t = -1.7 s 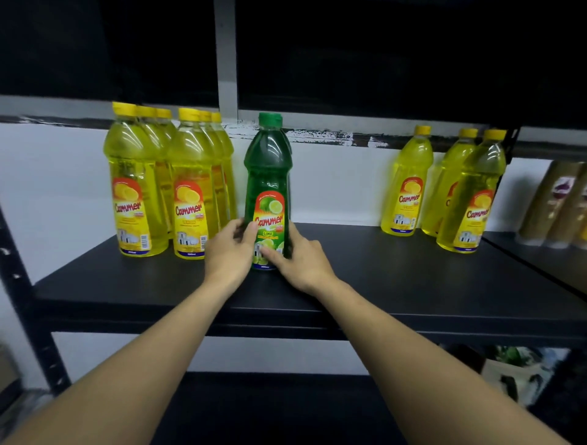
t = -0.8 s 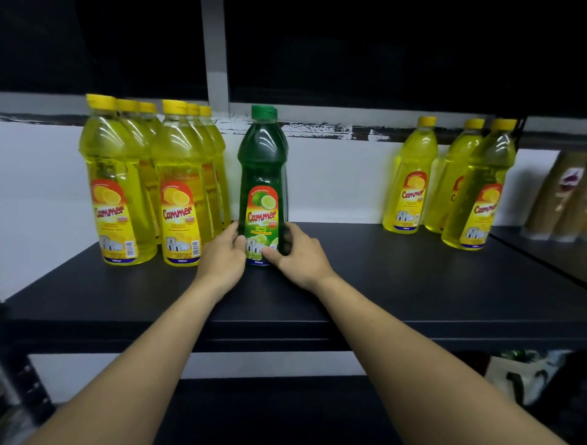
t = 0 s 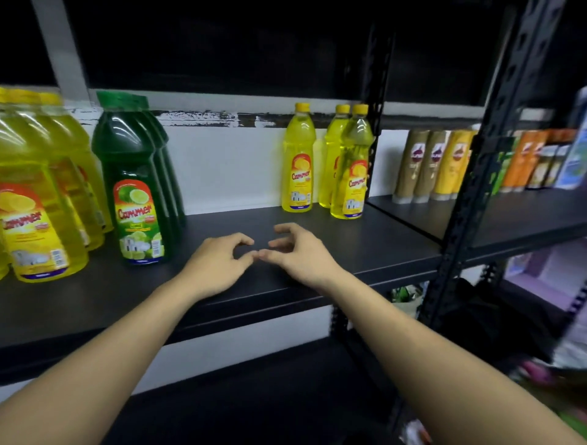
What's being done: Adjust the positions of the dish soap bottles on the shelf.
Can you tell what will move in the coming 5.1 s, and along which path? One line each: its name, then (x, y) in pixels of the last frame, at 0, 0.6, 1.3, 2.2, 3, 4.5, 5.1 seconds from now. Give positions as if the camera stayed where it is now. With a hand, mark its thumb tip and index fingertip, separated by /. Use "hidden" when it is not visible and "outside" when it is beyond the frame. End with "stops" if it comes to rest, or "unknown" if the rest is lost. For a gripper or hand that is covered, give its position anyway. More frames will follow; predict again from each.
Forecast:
yellow dish soap bottle: (353, 163) (353, 163) (350, 161) (337, 172) (261, 185) (257, 184) (229, 176)
left hand: (255, 251)/(254, 241) (320, 244)/(305, 231) (320, 245)/(307, 230) (313, 234)/(300, 220) (253, 231)/(245, 221) (251, 234)/(243, 215) (223, 222)/(212, 214)
right hand: (255, 252)/(272, 230) (348, 231)/(368, 213) (331, 200)/(360, 185) (317, 220)/(344, 202) (257, 255)/(281, 226) (259, 251)/(277, 226) (230, 237)/(253, 199)

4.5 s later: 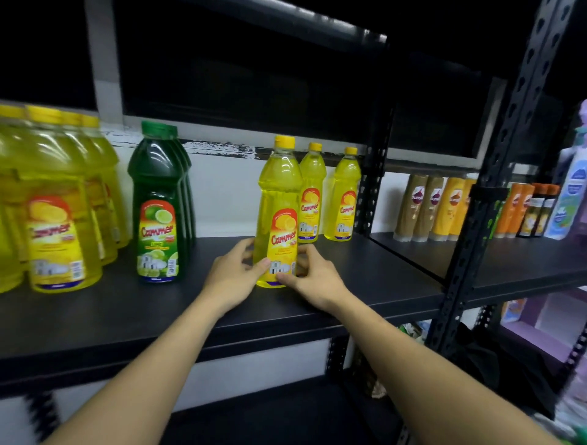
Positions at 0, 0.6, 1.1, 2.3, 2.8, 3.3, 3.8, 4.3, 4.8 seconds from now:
yellow dish soap bottle: (279, 213) (251, 204) (247, 195) (244, 188) stops
yellow dish soap bottle: (311, 193) (311, 193) (311, 193) (311, 193) (310, 192) (310, 189) (312, 196) (298, 203) (256, 202)
left hand: (268, 260)/(261, 242) (240, 246)/(230, 238) (235, 232)/(226, 229) (245, 243)/(235, 236) (270, 258)/(262, 249) (275, 258)/(264, 246) (275, 257)/(262, 248) (254, 244)/(243, 242) (236, 230)/(230, 235)
right hand: (274, 277)/(292, 254) (245, 261)/(269, 227) (242, 246)/(256, 218) (282, 215)/(279, 210) (297, 223)/(324, 216) (292, 222)/(315, 217) (292, 233)/(316, 226) (280, 248)/(302, 235) (235, 251)/(267, 237)

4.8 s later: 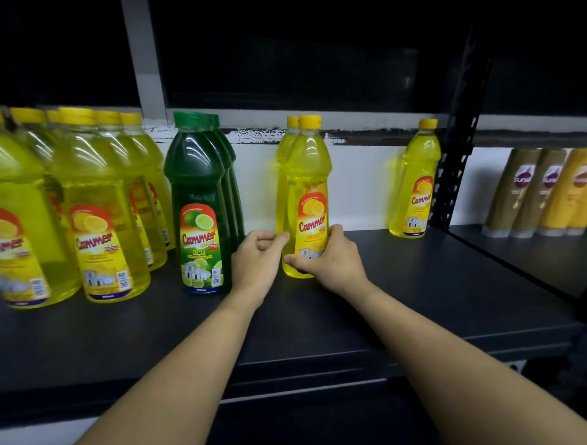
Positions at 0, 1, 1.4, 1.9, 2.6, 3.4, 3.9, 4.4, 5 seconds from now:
yellow dish soap bottle: (307, 197) (298, 191) stops
yellow dish soap bottle: (416, 180) (416, 180) (416, 180) (416, 180) (416, 180) (417, 176) (417, 176) (418, 176) (427, 185)
left hand: (285, 232)/(278, 238) (288, 233)/(279, 226) (293, 239)/(282, 230) (290, 243)/(284, 234) (390, 287)/(374, 271) (394, 276)/(376, 256) stops
right hand: (284, 257)/(321, 238) (287, 246)/(309, 231) (293, 246)/(318, 218) (293, 243)/(315, 211) (413, 260)/(428, 247) (397, 234)/(424, 216) (397, 222)/(427, 204) (396, 218)/(423, 211) (405, 235)/(431, 225)

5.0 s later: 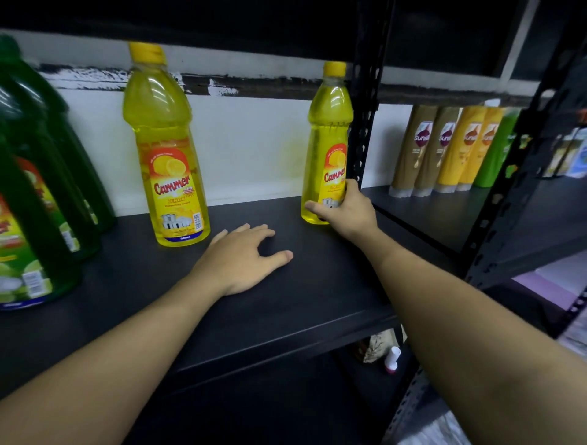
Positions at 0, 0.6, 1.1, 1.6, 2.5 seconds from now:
yellow dish soap bottle: (327, 145) (314, 167) (268, 177) (178, 180) (157, 169)
left hand: (293, 251)/(276, 230) (275, 237)/(278, 208) (264, 251)/(243, 199) (177, 265)/(150, 215) (153, 244)/(144, 239)
right hand: (307, 203)/(335, 190) (296, 251)/(316, 222) (279, 263)/(278, 228) (196, 271)/(197, 236) (172, 252)/(185, 219)

